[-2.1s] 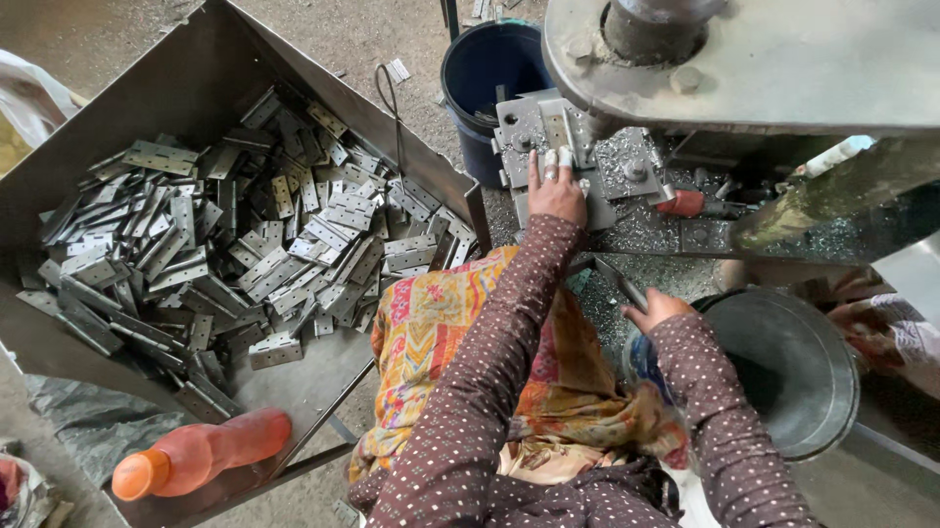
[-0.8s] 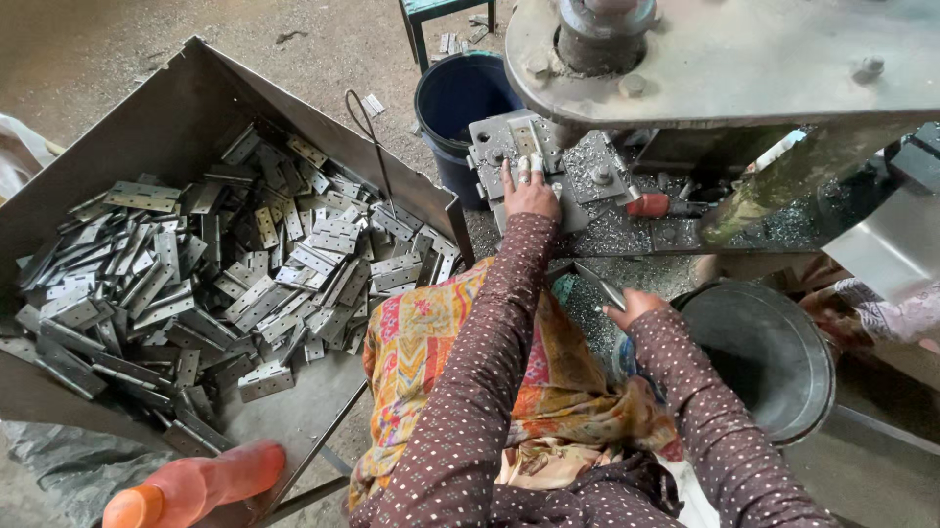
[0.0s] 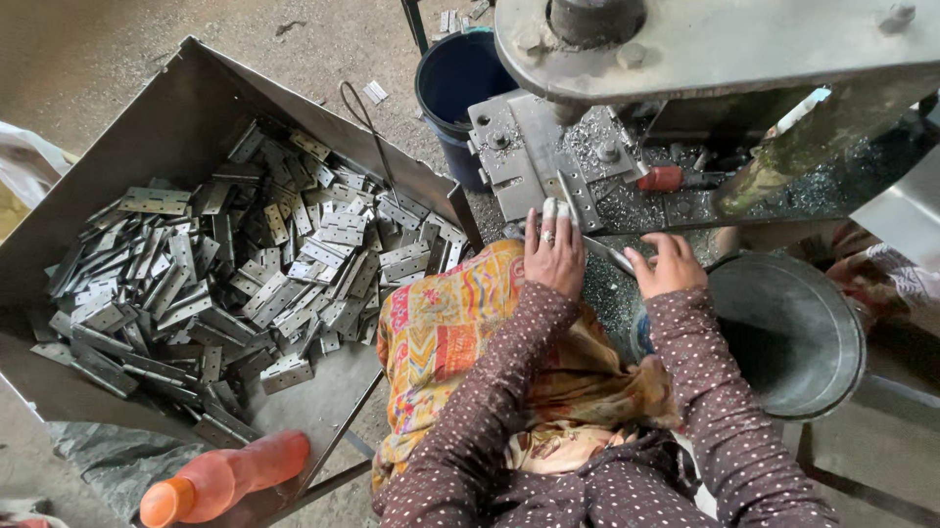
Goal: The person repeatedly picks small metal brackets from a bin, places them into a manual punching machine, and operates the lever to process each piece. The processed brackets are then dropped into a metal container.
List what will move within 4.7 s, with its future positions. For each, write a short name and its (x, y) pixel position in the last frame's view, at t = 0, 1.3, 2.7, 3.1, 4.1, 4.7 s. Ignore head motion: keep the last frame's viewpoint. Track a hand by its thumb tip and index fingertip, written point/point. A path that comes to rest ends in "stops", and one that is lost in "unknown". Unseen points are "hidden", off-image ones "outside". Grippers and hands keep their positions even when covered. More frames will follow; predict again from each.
metal press lever handle: (614, 258) (612, 257) (614, 280) (610, 287) (636, 267) (627, 260)
steel hinge bracket: (568, 201) (532, 196) (556, 150) (546, 142) (533, 115) (533, 115)
left hand: (583, 233)/(569, 216) (539, 220)/(520, 198) (561, 190)/(554, 185) (555, 181)/(548, 187) (469, 195)/(455, 175) (386, 246)/(389, 234)
right hand: (627, 250)/(649, 237) (629, 260)/(650, 254) (614, 306)/(632, 299) (616, 305)/(636, 294) (631, 290)/(655, 273) (624, 283)/(647, 276)

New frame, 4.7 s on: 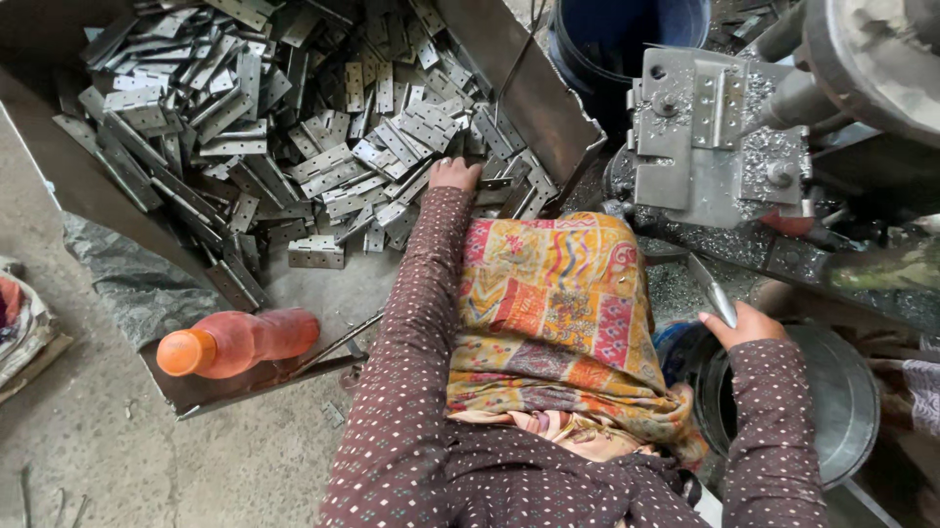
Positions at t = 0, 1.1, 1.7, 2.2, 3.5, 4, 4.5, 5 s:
metal press lever handle: (714, 293) (697, 296) (673, 309) (685, 306) (679, 304) (675, 314) (717, 295) (711, 293)
steel hinge bracket: (479, 179) (696, 195) (695, 179) (710, 155) (703, 141) (698, 131) hidden hidden
steel hinge bracket: hidden hidden hidden hidden hidden hidden (703, 227) (674, 179)
left hand: (469, 180)/(475, 168) (689, 236)/(681, 215) (692, 213)/(684, 193) (694, 202)/(685, 191) (689, 192)/(677, 181) (685, 182)/(673, 183) (699, 251)/(707, 223) (693, 219)/(710, 188)
right hand: (702, 315)/(724, 316) (687, 318)/(713, 320) (673, 332)/(690, 332) (673, 331)/(692, 335) (674, 331)/(689, 336) (671, 333)/(689, 334) (729, 290)/(761, 288) (731, 296)/(747, 295)

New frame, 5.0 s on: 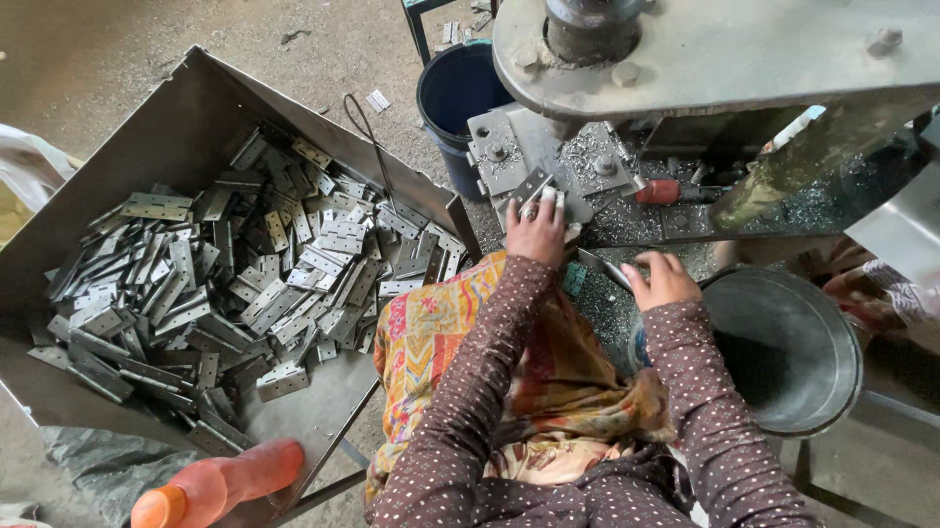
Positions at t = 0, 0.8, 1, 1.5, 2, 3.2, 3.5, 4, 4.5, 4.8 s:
metal press lever handle: (611, 271) (607, 276) (613, 287) (609, 295) (610, 288) (627, 269) (623, 268) (619, 273) stops
steel hinge bracket: (536, 191) (554, 180) (557, 173) (549, 167) (546, 154) (538, 133) stops
steel hinge bracket: hidden hidden hidden hidden hidden hidden (426, 230) (467, 184) (545, 209) (550, 197)
left hand: (559, 218)/(559, 189) (556, 212)/(549, 198) (559, 212)/(551, 199) (554, 200)/(548, 194) (550, 186)/(545, 188) (418, 247)/(409, 235) (427, 239)/(426, 238) (453, 198)/(423, 175) (544, 252)/(541, 202) (547, 233)/(557, 211)
right hand: (625, 268)/(643, 261) (617, 293)/(639, 290) (613, 310)/(632, 305) (611, 317)/(627, 314) (614, 311)/(634, 306) (627, 294)/(655, 284) (622, 294)/(649, 282) (621, 298)/(647, 290) stops

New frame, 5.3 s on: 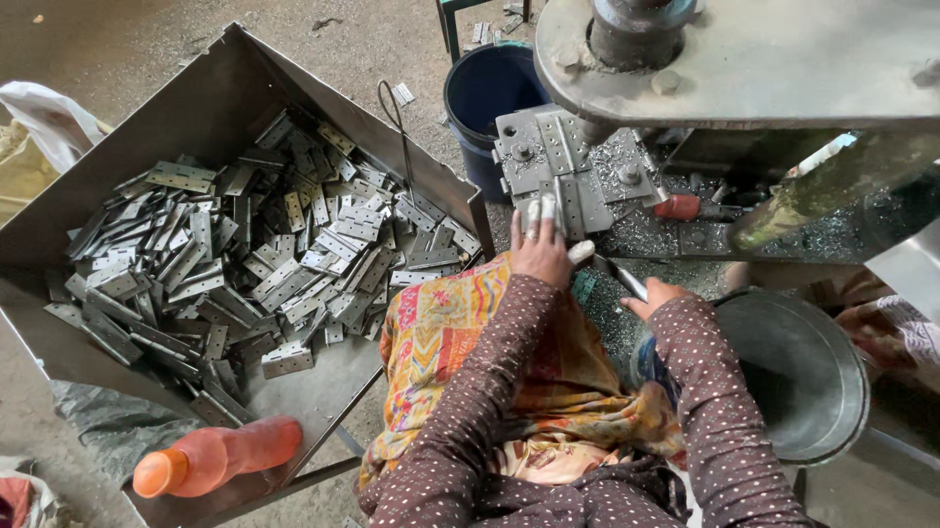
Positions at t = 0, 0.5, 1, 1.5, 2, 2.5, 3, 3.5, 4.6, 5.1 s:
metal press lever handle: (624, 279) (625, 283) (615, 308) (622, 300) (622, 293) (625, 289) (627, 286) (625, 279) (627, 289) (626, 287)
steel hinge bracket: (573, 202) (573, 182) (573, 187) (573, 167) (560, 155) (565, 143) (567, 150) hidden hidden hidden
steel hinge bracket: hidden hidden hidden hidden hidden hidden hidden (592, 224) (574, 186) (575, 175)
left hand: (564, 247)/(551, 214) (580, 218)/(570, 202) (580, 212)/(570, 197) (580, 202)/(571, 196) (567, 190)/(560, 184) (570, 192)/(564, 197) (575, 200)/(567, 202) (598, 231)/(597, 220) (582, 219)/(574, 208) (580, 214)/(571, 203)
right hand: (622, 303)/(650, 298) (624, 307)/(648, 299) (619, 326)/(639, 315) (624, 320)/(641, 318) (622, 318)/(645, 315) (626, 319)/(649, 315) (629, 306)/(650, 302) (637, 273)/(663, 263) (625, 309)/(648, 297) (628, 318)/(652, 311)

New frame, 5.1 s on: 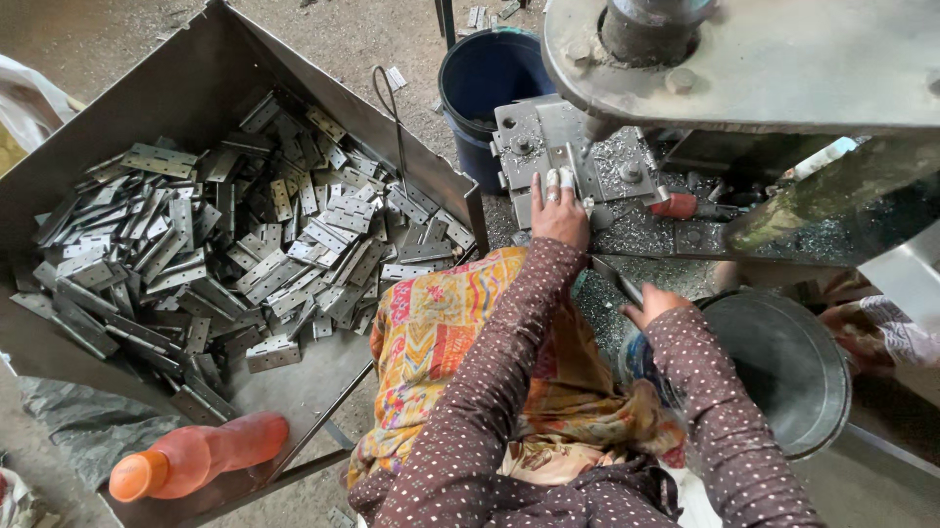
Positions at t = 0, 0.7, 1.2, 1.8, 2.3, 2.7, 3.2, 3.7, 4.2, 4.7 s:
metal press lever handle: (620, 283) (617, 294) (615, 288) (625, 252) (639, 252) stops
steel hinge bracket: (573, 170) (566, 150) (558, 137) (557, 127) stops
left hand: (576, 210)/(567, 198) (567, 182)/(559, 180) (567, 196)/(559, 199) (440, 283)/(428, 265) (363, 345)/(353, 337) (410, 406)/(399, 400) (394, 373)/(372, 359) (398, 387)/(375, 370) (399, 396)/(374, 379) (403, 421)/(376, 396)
right hand: (621, 314)/(645, 307) (618, 317)/(637, 315) (619, 320)/(642, 318) (626, 297)/(647, 272) (613, 355)/(617, 349) (621, 352)/(627, 346) (627, 325)/(623, 323) (613, 287)/(616, 282) (598, 303)/(605, 296) (593, 304)/(602, 295)

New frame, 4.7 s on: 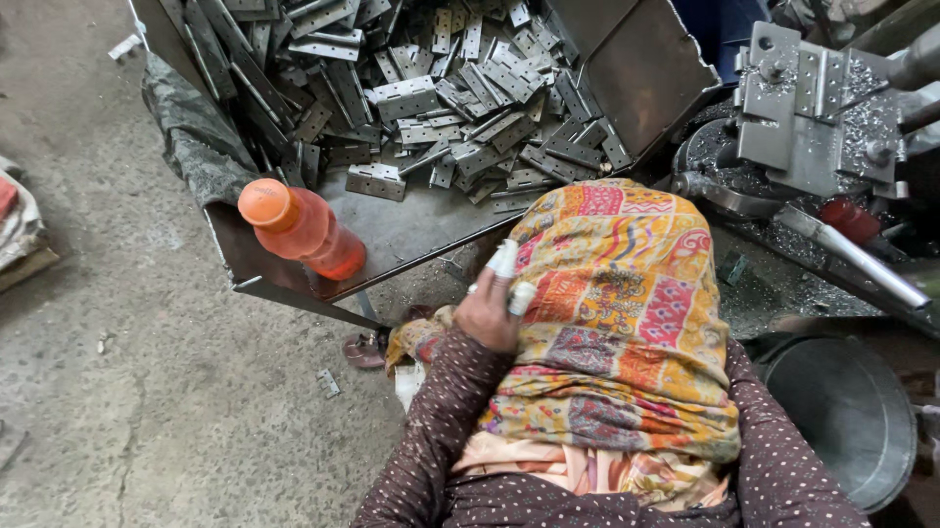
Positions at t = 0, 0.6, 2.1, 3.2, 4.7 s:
left hand: (518, 299)/(509, 261) (562, 301)/(563, 266) (670, 400)/(699, 391) (548, 370)/(568, 342) (441, 176)/(451, 154)
right hand: (694, 288)/(701, 286) (714, 293)/(724, 290) outside outside (733, 453)/(731, 436)

